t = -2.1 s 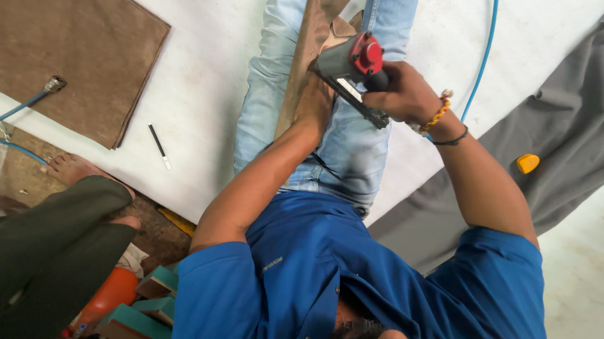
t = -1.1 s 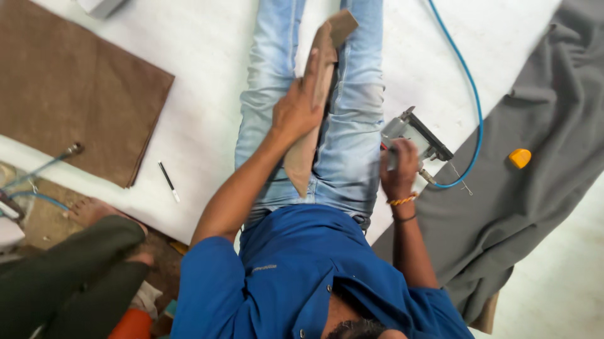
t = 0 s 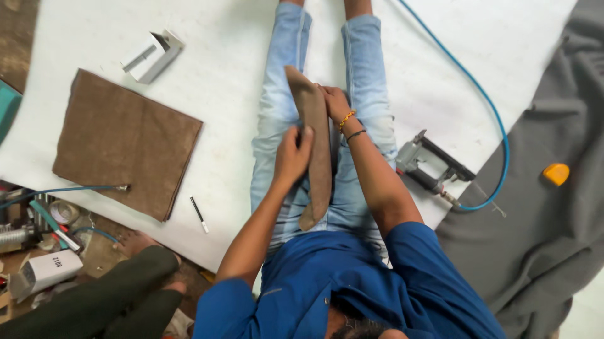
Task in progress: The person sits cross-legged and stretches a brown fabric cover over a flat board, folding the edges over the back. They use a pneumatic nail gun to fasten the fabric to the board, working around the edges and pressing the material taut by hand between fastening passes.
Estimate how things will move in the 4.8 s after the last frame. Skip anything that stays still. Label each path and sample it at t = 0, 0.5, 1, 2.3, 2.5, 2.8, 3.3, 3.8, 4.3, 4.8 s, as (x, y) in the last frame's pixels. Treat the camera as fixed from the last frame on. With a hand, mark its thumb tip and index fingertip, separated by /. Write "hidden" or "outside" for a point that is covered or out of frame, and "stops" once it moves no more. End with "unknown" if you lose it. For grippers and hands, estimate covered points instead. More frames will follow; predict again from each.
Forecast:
board covered in brown fabric: (318, 146) (331, 142) (331, 154) (340, 149) (336, 160) (349, 151) (360, 150) (367, 150) (367, 154) (350, 146)
grey and red pneumatic nail gun: (429, 168) (429, 168) (429, 168) (429, 168) (429, 168) (429, 168) (436, 164) (365, 84) (346, 93) (450, 142)
left hand: (313, 128)/(306, 134) (317, 88)/(326, 101) (325, 87)/(332, 98) (335, 90)/(338, 97) (334, 87)/(335, 95) (351, 86)/(350, 89) (360, 84)/(358, 96) (366, 85)/(364, 91) (375, 93)/(365, 88) (343, 92)/(345, 106)
right hand: (311, 81)/(303, 87) (324, 143)/(349, 115) (323, 120)/(352, 87) (340, 145)/(358, 117) (312, 141)/(339, 106) (379, 142)/(398, 119) (422, 188)/(433, 173) (397, 103)/(400, 81) (373, 108)/(379, 90) (448, 170)/(464, 151)

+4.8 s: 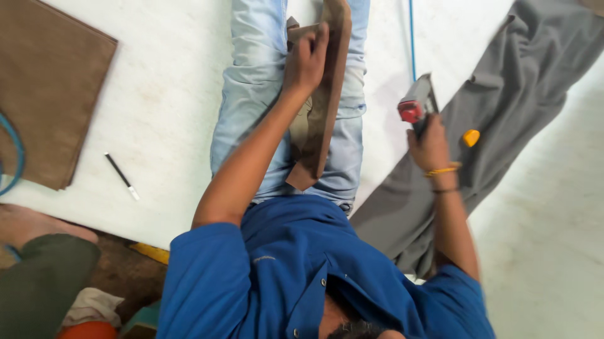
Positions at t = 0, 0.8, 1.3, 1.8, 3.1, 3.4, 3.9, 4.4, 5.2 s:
board covered in brown fabric: (324, 99) (307, 99) (325, 112) (332, 108) (327, 102) (318, 86) (302, 87) (289, 105) (295, 91)
grey and red pneumatic nail gun: (418, 105) (397, 119) (397, 119) (417, 106) (417, 110) (380, 138) (383, 143) stops
left hand: (327, 30)/(321, 47) (291, 64)/(293, 75) (334, 64)/(319, 83) (341, 60)/(327, 79) (334, 51)/(320, 65) (311, 42)/(318, 2) (296, 51)/(308, 10) (299, 49)/(299, 0) (296, 50)/(301, 18)
right hand: (407, 131)/(424, 114) (297, 115)/(332, 65) (380, 129)/(395, 126) (409, 125)/(420, 106) (408, 135)/(428, 116) (362, 146)/(373, 136) (292, 128)/(327, 90) (284, 59)/(319, 9) (275, 178)/(314, 135)

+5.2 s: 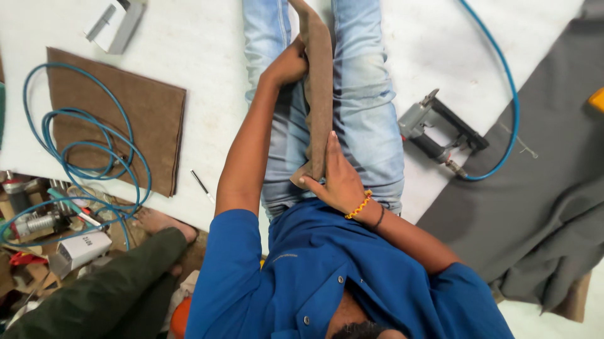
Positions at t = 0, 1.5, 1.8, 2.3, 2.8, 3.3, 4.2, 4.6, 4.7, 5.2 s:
board covered in brown fabric: (319, 94) (312, 71) (326, 107) (327, 103) (331, 101) (320, 100) (326, 113) (325, 107) (328, 109) (316, 110)
left hand: (320, 55)/(321, 24) (294, 34)/(314, 21) (304, 52)/(319, 41) (332, 15)/outside outside outside (328, 25)/outside (306, 68)/(305, 41) (318, 63)/(307, 33) (288, 50)/(300, 32)
right hand: (306, 180)/(337, 133) (329, 95)/(334, 69) (339, 89)/(332, 77) (351, 24)/(349, 28) (357, 17)/(347, 36) (334, 19)/(324, 35) (342, 37)/(334, 46) (342, 37)/(329, 48) (344, 37)/(332, 49) (325, 32)/(321, 48)

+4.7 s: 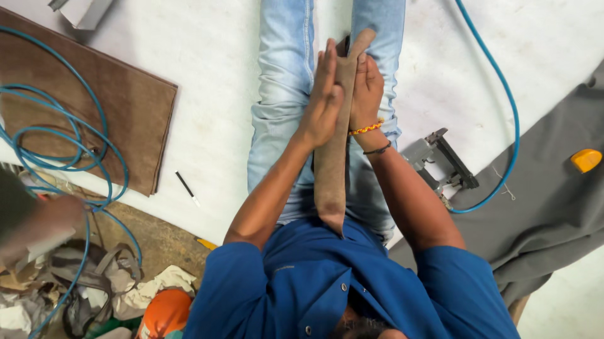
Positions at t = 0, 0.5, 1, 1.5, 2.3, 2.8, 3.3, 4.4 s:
board covered in brown fabric: (336, 134) (322, 128) (317, 136) (310, 130) (315, 126) (316, 126) (319, 119) (329, 123)
grey and red pneumatic nail gun: (438, 165) (438, 165) (438, 165) (438, 165) (467, 136) (353, 69) (446, 71) (442, 154)
left hand: (336, 90)/(328, 50) (301, 60)/(316, 38) (324, 64)/(315, 30) (294, 90)/(292, 45) (297, 91)/(303, 43) (302, 95)/(305, 61) (303, 91)/(311, 44) (317, 95)/(319, 59)
right hand: (364, 58)/(348, 65) (346, 49)/(336, 61) (336, 55)/(328, 70) (322, 56)/(319, 61) (454, 160)/(461, 148) (362, 93)/(357, 82) (434, 101)/(446, 61) (363, 65)/(351, 77)

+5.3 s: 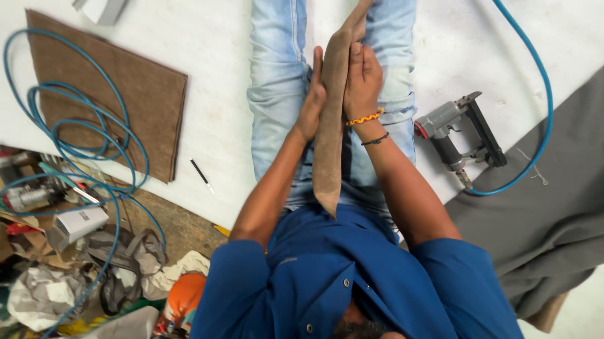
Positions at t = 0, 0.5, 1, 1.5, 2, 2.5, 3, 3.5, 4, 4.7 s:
board covered in brown fabric: (332, 111) (325, 114) (320, 103) (327, 94) (327, 95) (330, 101) (333, 100) (332, 97) (352, 97) (342, 94)
grey and red pneumatic nail gun: (458, 135) (458, 135) (458, 135) (473, 117) (340, 50) (344, 48) (338, 66) (439, 16) (499, 111) (499, 124)
left hand: (321, 74)/(320, 35) (349, 95)/(333, 50) (307, 82)/(298, 40) (305, 73)/(310, 33) (313, 74)/(307, 40) (317, 77)/(310, 50) (312, 74)/(307, 53) (327, 78)/(321, 39) (370, 123)/(335, 68) (353, 94)/(325, 53)
right hand: (358, 44)/(349, 58) (342, 49)/(338, 53) (444, 104)/(450, 114) (473, 143)/(485, 129) (373, 68)/(374, 46) (371, 63)/(373, 52) (365, 80)/(364, 63) (462, 35)/(467, 17) (485, 132)/(494, 117) (355, 67)/(351, 75)

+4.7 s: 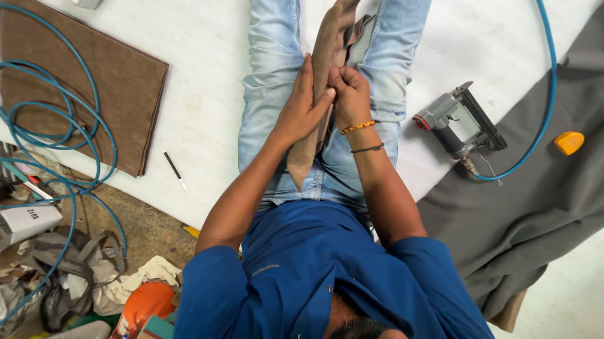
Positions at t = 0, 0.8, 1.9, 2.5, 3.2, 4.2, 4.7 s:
board covered in brown fabric: (321, 92) (322, 81) (310, 95) (307, 77) (417, 72) (318, 104) (312, 105)
grey and red pneumatic nail gun: (459, 124) (455, 120) (322, 68) (467, 69) hidden (446, 139) (446, 139)
left hand: (331, 91)/(305, 52) (316, 59)/(293, 41) (303, 69)/(288, 52) (297, 63)/(276, 40) (331, 96)/(351, 90) (298, 23)/(296, 41) (289, 15)/(298, 36)
right hand: (333, 69)/(329, 76) (435, 150)/(456, 139) (353, 92)/(354, 77) (460, 109)/(491, 86) (493, 44)/outside (306, 34)/(303, 27) (326, 52)/(319, 41)

